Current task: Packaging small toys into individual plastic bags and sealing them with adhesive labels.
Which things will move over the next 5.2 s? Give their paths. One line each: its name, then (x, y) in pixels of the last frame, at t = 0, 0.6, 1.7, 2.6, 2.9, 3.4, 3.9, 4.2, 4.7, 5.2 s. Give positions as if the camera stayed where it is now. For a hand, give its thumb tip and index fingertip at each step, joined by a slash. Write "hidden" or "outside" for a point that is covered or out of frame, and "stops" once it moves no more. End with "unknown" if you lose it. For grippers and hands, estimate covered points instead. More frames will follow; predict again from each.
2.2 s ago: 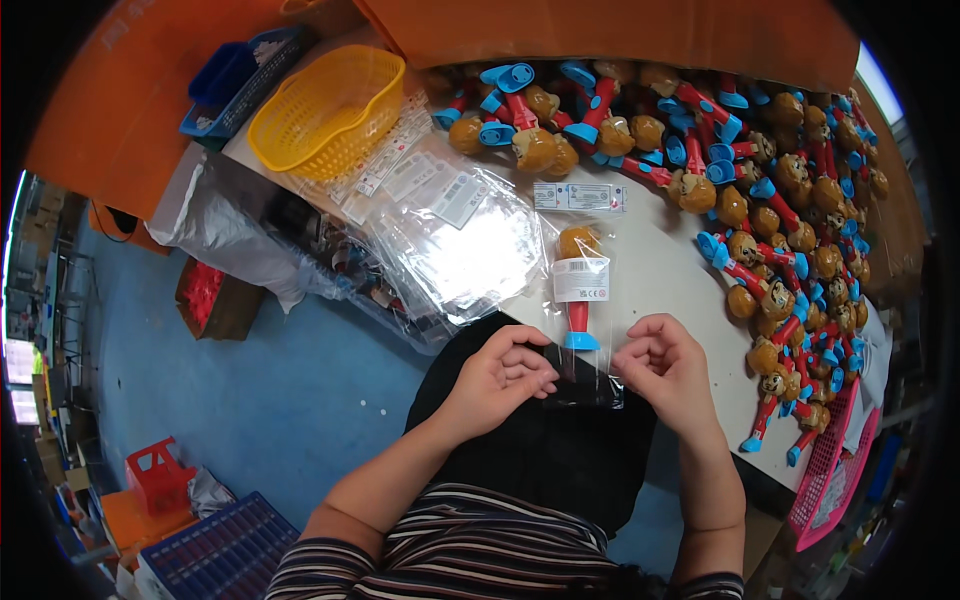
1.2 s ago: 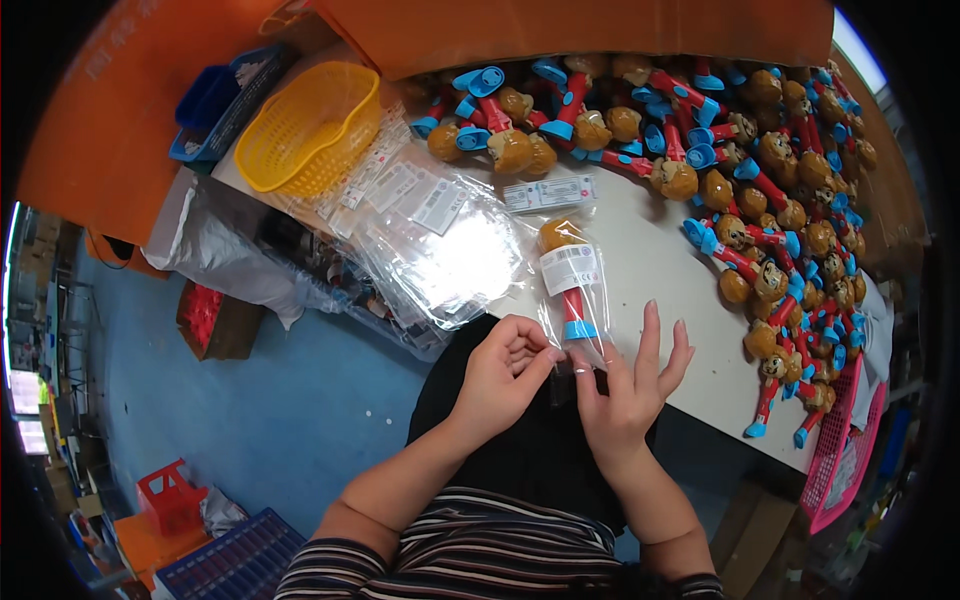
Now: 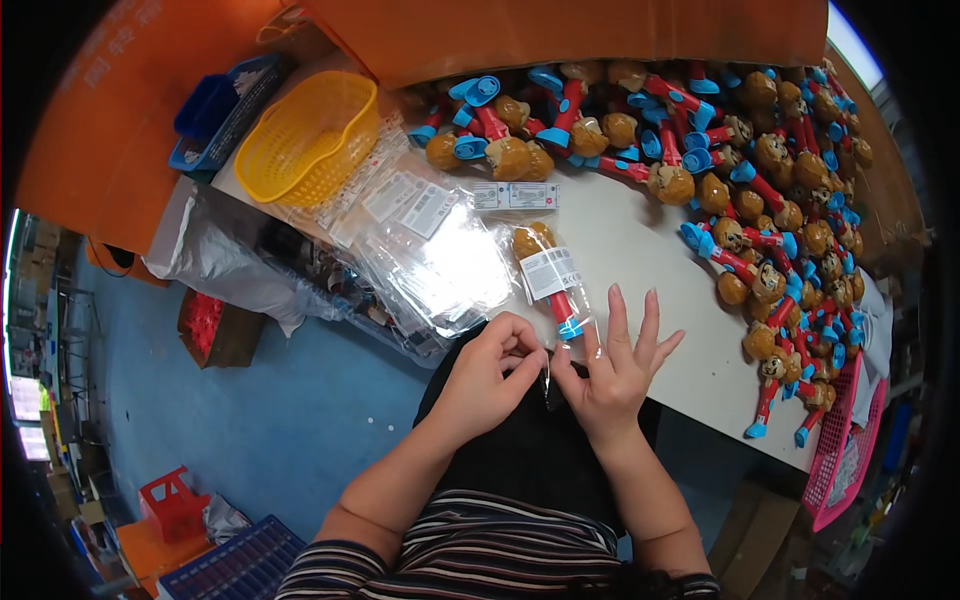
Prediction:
monkey toy in clear bag: (550, 282) (528, 275) (525, 278) (550, 290) (555, 294) (553, 293) (552, 296) (301, 311) hidden hidden
left hand: (543, 358)/(535, 347) (529, 346)/(521, 340) (508, 379)/(520, 366) (506, 370)/(505, 369) (514, 367)/(506, 340) (516, 342)/(511, 334) (528, 345)/(525, 341) (291, 371)/(290, 338) (309, 292)/(309, 288) (458, 265)/(450, 250)
right hand: (563, 346)/(585, 327) (548, 339)/(559, 336) (592, 361)/(588, 351) (587, 359)/(594, 365) (591, 368)/(590, 348) (584, 355)/(579, 362) (588, 351)/(579, 363) (614, 351)/(602, 360) (603, 350)/(592, 354) (606, 352)/(598, 354)

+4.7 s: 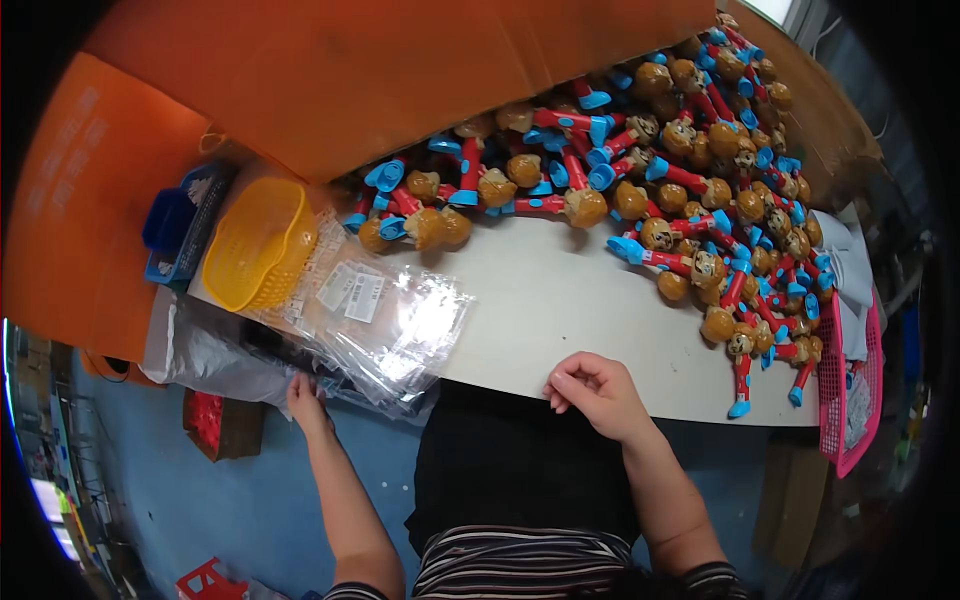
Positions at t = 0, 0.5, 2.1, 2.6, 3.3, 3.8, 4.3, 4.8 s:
clear plastic bag with label: hidden (405, 314) (505, 331) (505, 326) (508, 296) (516, 324) (553, 308) (544, 318)
red and blue monkey toy: (670, 262) (670, 262) (670, 262) (680, 257) (603, 398) (598, 388) (597, 391) (607, 378)
left hand: (301, 374)/(301, 370) (418, 330)/(408, 318) (536, 373)/(536, 367) (520, 377)/(521, 370) (544, 354)/(539, 352) (567, 362)/(567, 354) (573, 369)/(578, 360) (591, 383)/(598, 374)
right hand: (559, 378)/(552, 383) (562, 379)/(557, 382) (633, 276)/(632, 296) (656, 258)/(645, 276) (621, 417)/(627, 390) (615, 410)/(620, 385) (603, 413)/(612, 391) (611, 414)/(619, 386)

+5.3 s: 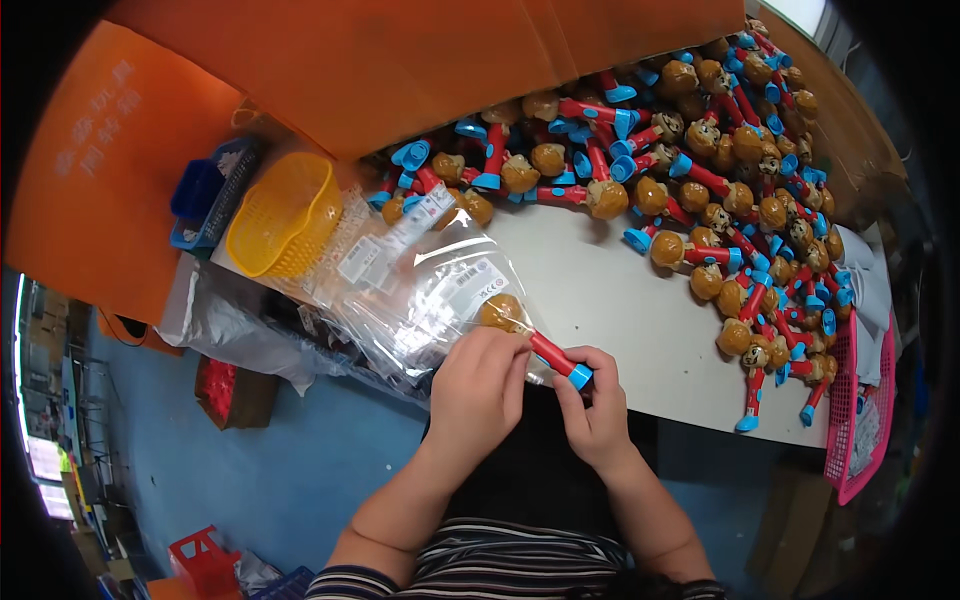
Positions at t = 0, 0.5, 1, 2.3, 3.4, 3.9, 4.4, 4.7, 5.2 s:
clear plastic bag with label: (470, 282) (485, 304) (477, 308) (584, 307) (606, 304) stops
red and blue monkey toy: (538, 343) (560, 354) (522, 341) (582, 309) (605, 311) stops
left hand: (524, 352)/(526, 345) (546, 356)/(544, 349) (554, 364)/(553, 356) (579, 404)/(587, 384) (605, 411)/(612, 394) (616, 414)/(617, 398) stops
right hand: (552, 384)/(563, 356) (581, 397)/(599, 363) (559, 395)/(577, 370) (591, 368)/(603, 357) (624, 381)/(617, 385) (630, 379)/(624, 382) stops

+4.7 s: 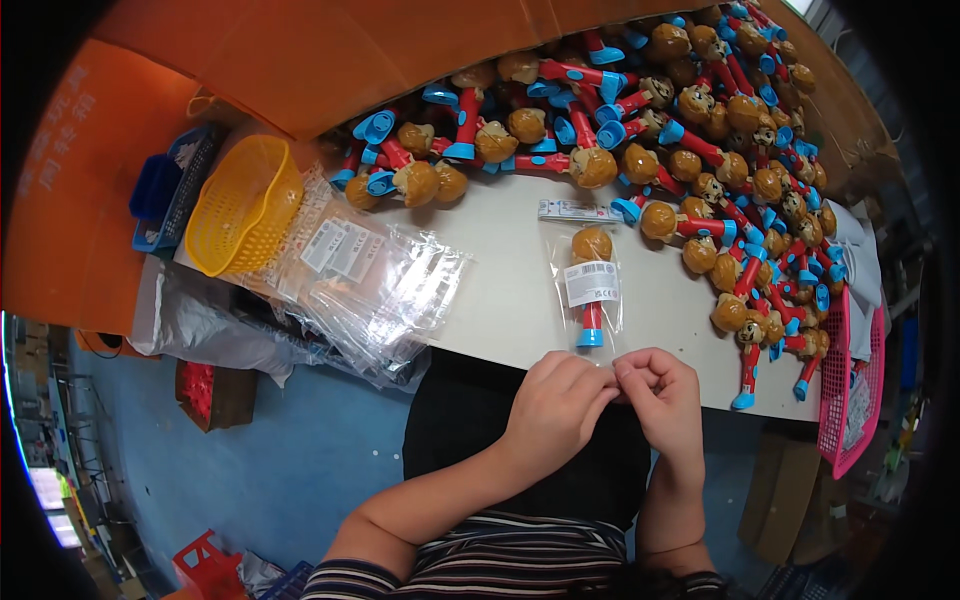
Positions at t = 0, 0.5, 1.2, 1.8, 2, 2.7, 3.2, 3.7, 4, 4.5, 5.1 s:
clear plastic bag with label: (590, 282) (591, 282) (589, 282) (601, 272) (592, 271) (589, 274) (594, 272) (576, 267) (572, 271) (536, 274) (544, 281)
red and blue monkey toy: (591, 289) (591, 290) (589, 289) (601, 277) (592, 276) (589, 277) (594, 276) (580, 271) (574, 273) (537, 277) (546, 281)
left hand: (611, 393)/(610, 381) (611, 396)/(611, 384) (602, 396)/(600, 385) (398, 382)/(393, 388) (203, 264)/(209, 267) (465, 276)/(455, 258) (571, 287)/(535, 251) (572, 293)/(563, 300) (567, 301)/(559, 307) (527, 349)/(515, 318) (550, 382)/(555, 364)
right hand: (623, 366)/(615, 367) (625, 364)/(619, 365) (616, 364)/(611, 364) (634, 344)/(627, 349) (631, 344)/(625, 349) (627, 349)/(625, 349) (596, 353)/(619, 333) (593, 334)/(610, 313) (587, 334)/(605, 313) (640, 362)/(640, 345) (611, 356)/(608, 346)

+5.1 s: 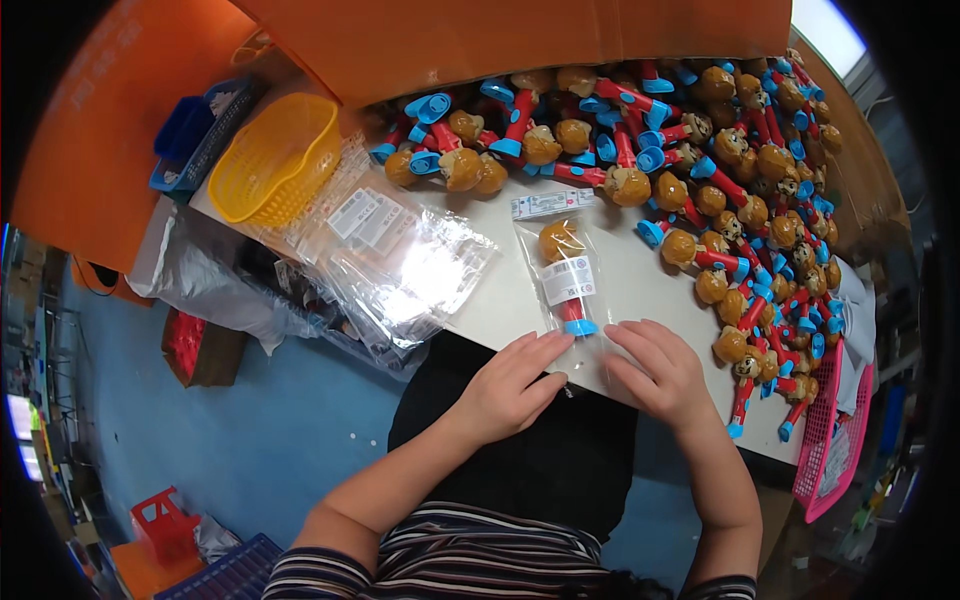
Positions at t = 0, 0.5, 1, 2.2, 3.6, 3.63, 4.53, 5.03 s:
clear plastic bag with label: (567, 285) (574, 296) (584, 306) (578, 318) (584, 321) (585, 321) (581, 326) (570, 333)
red and blue monkey toy: (569, 285) (573, 299) (583, 309) (579, 322) (585, 323) (586, 323) (584, 330) (571, 333)
left hand: (554, 385)/(564, 367) (528, 386)/(530, 380) (535, 390)/(544, 364) (542, 368)/(536, 366) (529, 376)/(517, 335) (532, 364)/(516, 319) (582, 282)/(587, 272) (559, 272)/(571, 275)
right hand: (617, 367)/(617, 357) (606, 388)/(612, 378) (621, 386)/(611, 388) (614, 397)/(604, 397) (600, 390)/(625, 371) (591, 390)/(619, 370) (592, 395)/(619, 362) (581, 401)/(619, 345)

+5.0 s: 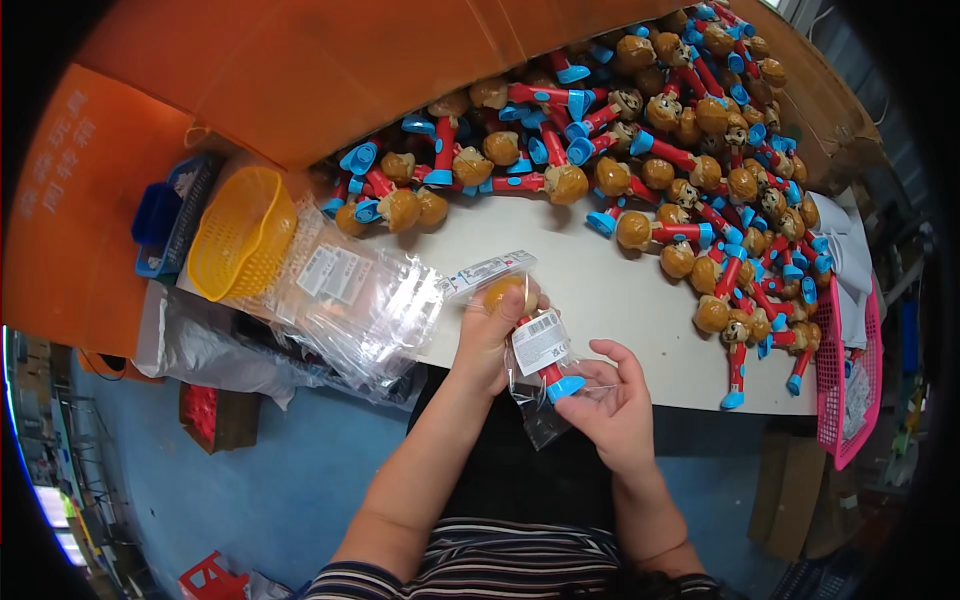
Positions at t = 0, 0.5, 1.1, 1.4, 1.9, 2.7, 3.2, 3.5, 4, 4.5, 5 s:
clear plastic bag with label: (534, 342) (536, 343) (533, 350) (516, 361) (369, 420) hidden hidden hidden hidden hidden hidden
red and blue monkey toy: (535, 342) (542, 345) (538, 352) (521, 361) (374, 419) hidden hidden hidden hidden hidden hidden
clear plastic bag with label: hidden hidden hidden hidden hidden hidden (375, 285) (391, 291) (431, 300) (458, 297) (470, 294)
red and blue monkey toy: (669, 232) (669, 232) (669, 232) (669, 232) (669, 232) (669, 232) (669, 232) (669, 232) (669, 232) (667, 235) (576, 339)
left hand: (510, 286)/(528, 285) (462, 278)/(528, 275) (470, 299)/(511, 284) (456, 309)/(498, 295) (361, 408)/(340, 380) (305, 333)/(298, 328) (416, 304)/(404, 283) (406, 302)/(405, 284) (501, 349)/(480, 307) (489, 334)/(489, 326) (518, 332)/(516, 319)
right hand: (559, 405)/(589, 342) (569, 393)/(581, 365) (558, 403)/(587, 358) (540, 415)/(576, 364) (502, 463)/(509, 402) (542, 438)/(541, 428) (500, 460)/(499, 445) (509, 346)/(498, 342) (499, 303)/(497, 312) (683, 247)/(701, 212) (614, 356)/(617, 332)

